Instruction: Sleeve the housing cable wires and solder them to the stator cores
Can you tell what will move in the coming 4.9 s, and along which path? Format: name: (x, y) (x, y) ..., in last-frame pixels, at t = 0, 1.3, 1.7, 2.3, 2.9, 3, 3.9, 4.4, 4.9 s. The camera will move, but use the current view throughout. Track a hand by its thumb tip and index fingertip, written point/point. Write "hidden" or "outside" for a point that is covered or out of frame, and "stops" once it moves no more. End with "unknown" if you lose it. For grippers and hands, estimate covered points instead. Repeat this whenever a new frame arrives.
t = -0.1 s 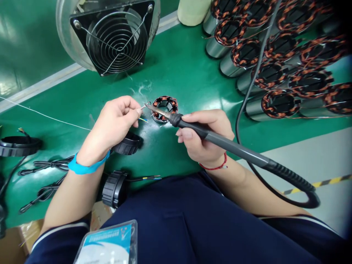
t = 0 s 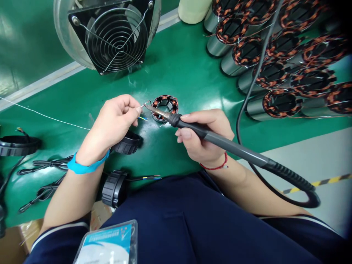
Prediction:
soldering iron: (220, 140) (171, 114) (163, 120) (172, 117) (235, 157) (235, 157) (230, 153) (230, 149) (173, 119)
thin silver solder wire: (61, 121) (49, 123) (46, 118) (49, 111) (67, 115) (67, 115) (70, 117) (71, 117) (67, 117)
black housing with cable wires: (128, 142) (127, 143) (126, 143) (127, 148) (132, 150) stops
left hand: (141, 110)/(141, 115) (140, 108)/(139, 112) (132, 110)/(131, 109) (142, 114)/(140, 120) (142, 118)/(141, 127) (142, 118)/(141, 127) (142, 116)/(142, 124) (142, 116)/(141, 124) (142, 115)/(141, 121)
right hand: (178, 130)/(181, 120) (152, 112)/(146, 85) (146, 119)/(138, 96) (150, 112)/(145, 86) (189, 144)/(194, 132) (189, 144)/(194, 132) (187, 142)/(191, 132) (190, 139)/(195, 122) (159, 111)/(146, 94)

